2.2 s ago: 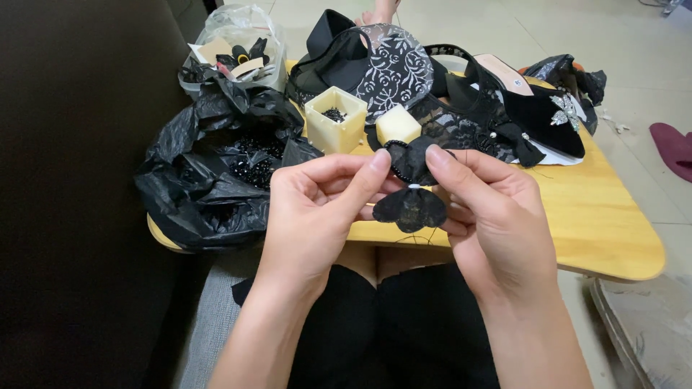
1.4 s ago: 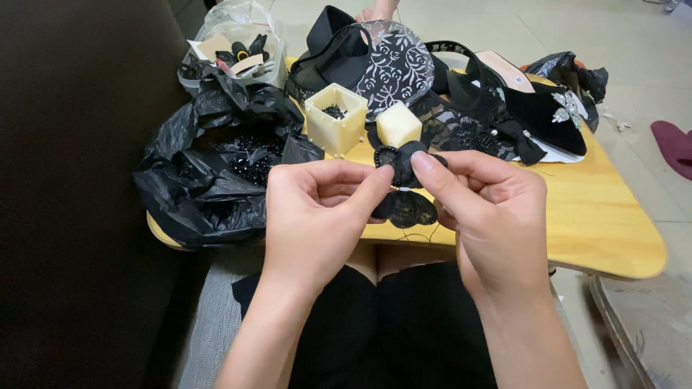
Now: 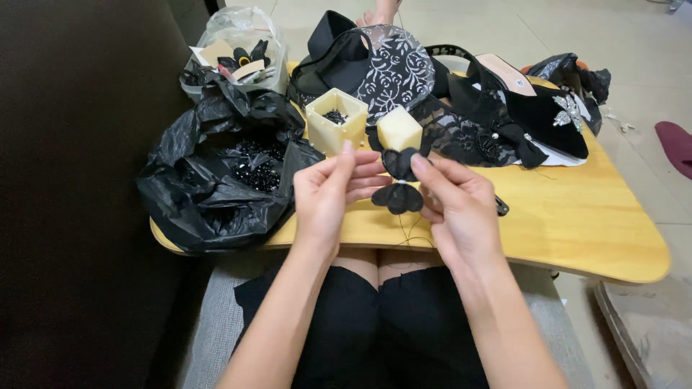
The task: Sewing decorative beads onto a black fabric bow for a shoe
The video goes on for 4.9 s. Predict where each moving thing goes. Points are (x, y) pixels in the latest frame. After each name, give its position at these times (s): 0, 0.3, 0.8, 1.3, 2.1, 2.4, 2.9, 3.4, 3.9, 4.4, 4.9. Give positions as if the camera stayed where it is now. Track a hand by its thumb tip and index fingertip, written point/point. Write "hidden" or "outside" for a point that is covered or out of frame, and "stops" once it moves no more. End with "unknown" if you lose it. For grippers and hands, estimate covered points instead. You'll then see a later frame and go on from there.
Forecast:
black fabric bow with beaded edge: (399, 182) (396, 189) (401, 190) (405, 199) (407, 200) (411, 200) (415, 196) (413, 202) (420, 208) (411, 203) (412, 203)
left hand: (347, 147)/(373, 156) (384, 172)/(381, 165) (394, 205)/(386, 165) (392, 204)/(384, 159) (400, 206)/(391, 164) (395, 197)/(387, 162) (391, 187)/(383, 162) (401, 206)/(390, 165) (392, 190)/(386, 164) (403, 210)/(393, 171) (402, 203)/(391, 170)
right hand: (414, 160)/(414, 161) (405, 168)/(406, 171) (409, 171)/(408, 175) (412, 174)/(413, 179) (413, 175)/(414, 179) (417, 174)/(417, 177) (426, 174)/(426, 177) (423, 178)/(422, 181) (427, 183)/(429, 188) (417, 178)/(420, 184) (420, 179)/(422, 183)

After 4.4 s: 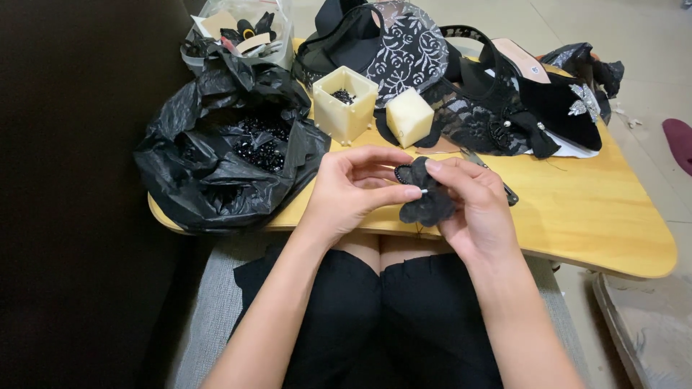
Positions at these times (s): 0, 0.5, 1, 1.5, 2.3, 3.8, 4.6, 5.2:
black fabric bow with beaded edge: (425, 191) (426, 191) (435, 192) (435, 191) (434, 191) (442, 202) (441, 209) (434, 217)
left hand: (416, 197)/(407, 157) (416, 191)/(405, 156) (412, 183)/(404, 155) (418, 196)/(406, 156) (405, 166)/(400, 151) (416, 186)/(404, 155) (411, 175)/(403, 155) (415, 186)/(404, 155)
right hand: (433, 166)/(435, 172) (436, 166)/(437, 171) (444, 166)/(446, 173) (443, 166)/(448, 175) (440, 165)/(444, 173) (447, 172)/(449, 180) (443, 181)/(447, 189) (439, 188)/(444, 194)

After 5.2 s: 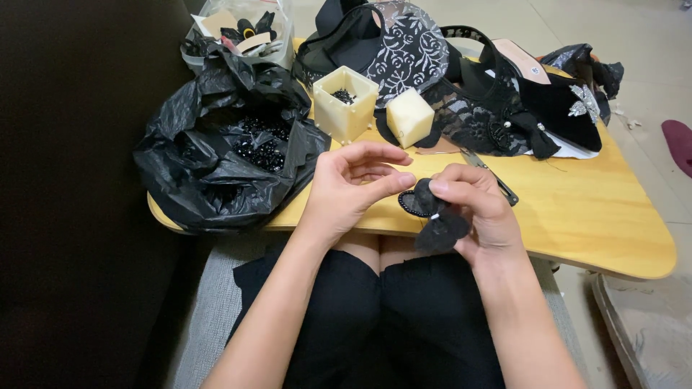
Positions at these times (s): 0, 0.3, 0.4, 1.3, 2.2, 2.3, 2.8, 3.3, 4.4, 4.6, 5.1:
black fabric bow with beaded edge: (435, 216) (442, 191) (436, 187) (431, 209) (426, 213) (425, 214) (422, 220) (425, 195) (426, 198) (428, 200) (427, 213)
left hand: (416, 185)/(404, 154) (415, 181)/(404, 152) (417, 190)/(404, 153) (412, 179)/(404, 152) (413, 182)/(404, 151) (413, 182)/(403, 152) (414, 183)/(404, 153) (418, 199)/(408, 154) (417, 200)/(405, 153) (414, 199)/(403, 151) (410, 188)/(400, 148)
right hand: (439, 187)/(444, 194) (450, 163)/(453, 171) (448, 160)/(453, 167) (442, 182)/(443, 182) (437, 187)/(436, 190) (434, 189)/(434, 191) (430, 192)/(433, 196) (443, 172)/(440, 174) (443, 173)/(441, 175) (442, 174)/(441, 176) (438, 186)/(438, 191)

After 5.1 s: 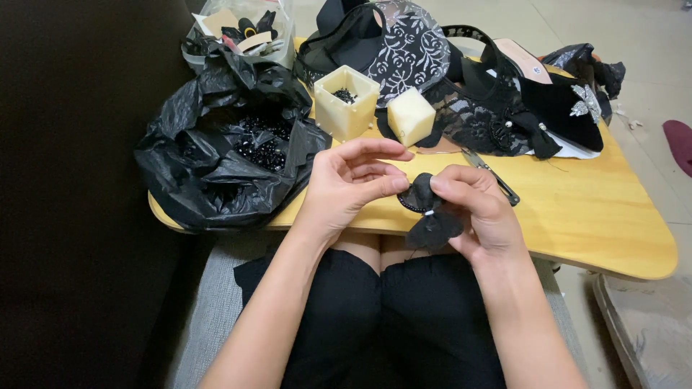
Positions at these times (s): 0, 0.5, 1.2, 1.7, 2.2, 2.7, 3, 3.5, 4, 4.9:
black fabric bow with beaded edge: (428, 213) (433, 202) (424, 195) (427, 194) (431, 199) (434, 210) (430, 218) (429, 220) (431, 192) (435, 210)
left hand: (411, 188)/(402, 147) (407, 179)/(399, 145) (419, 204)/(407, 151) (416, 197)/(403, 150) (411, 188)/(400, 148) (410, 185)/(398, 148) (412, 189)/(401, 150) (414, 192)/(403, 150) (414, 193)/(403, 151) (410, 182)/(401, 149)
right hand: (440, 185)/(440, 191) (446, 175)/(444, 183) (439, 171)/(435, 176) (448, 168)/(442, 172) (447, 174)/(444, 176) (444, 178)/(445, 185) (436, 189)/(438, 196) (431, 192)/(434, 198) (450, 166)/(445, 173) (446, 180)/(447, 184)

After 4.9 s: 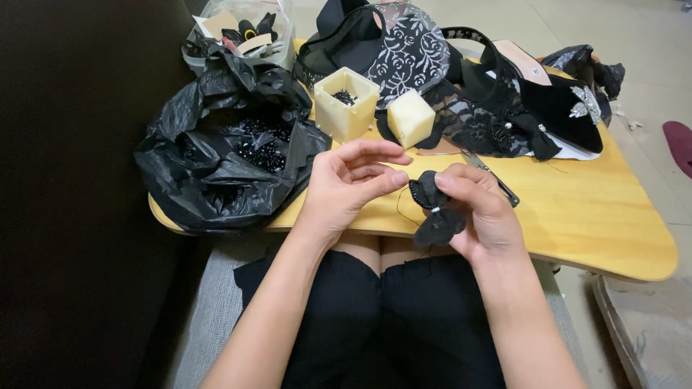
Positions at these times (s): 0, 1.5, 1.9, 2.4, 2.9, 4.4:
black fabric bow with beaded edge: (435, 210) (423, 222) (421, 226) (436, 207) (429, 202) (427, 222)
left hand: (410, 181)/(400, 149) (414, 192)/(402, 150) (417, 199)/(404, 150) (416, 196)/(405, 151) (418, 199)/(405, 152) (414, 192)/(403, 153)
right hand: (445, 180)/(447, 184) (427, 196)/(429, 201) (424, 200)/(426, 203) (450, 181)/(447, 186) (446, 177)/(446, 180) (432, 196)/(434, 200)

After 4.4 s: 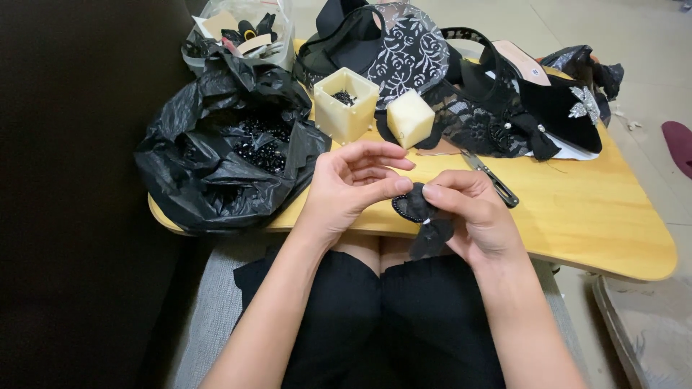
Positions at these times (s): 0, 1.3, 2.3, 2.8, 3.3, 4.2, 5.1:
black fabric bow with beaded edge: (426, 220) (421, 167) (440, 193) (441, 195) (440, 196) (438, 193) (436, 189)
left hand: (413, 190)/(402, 151) (420, 139)/(416, 134) (446, 176)/(456, 165) (446, 176)/(455, 171) (447, 176)/(456, 173) (448, 176)/(455, 174) (439, 166)/(445, 167)
right hand: (431, 194)/(433, 198) (444, 149)/(432, 143) (466, 173)/(477, 158) (463, 176)/(474, 164) (464, 179)/(473, 167) (460, 175)/(469, 166) (456, 180)/(459, 151)

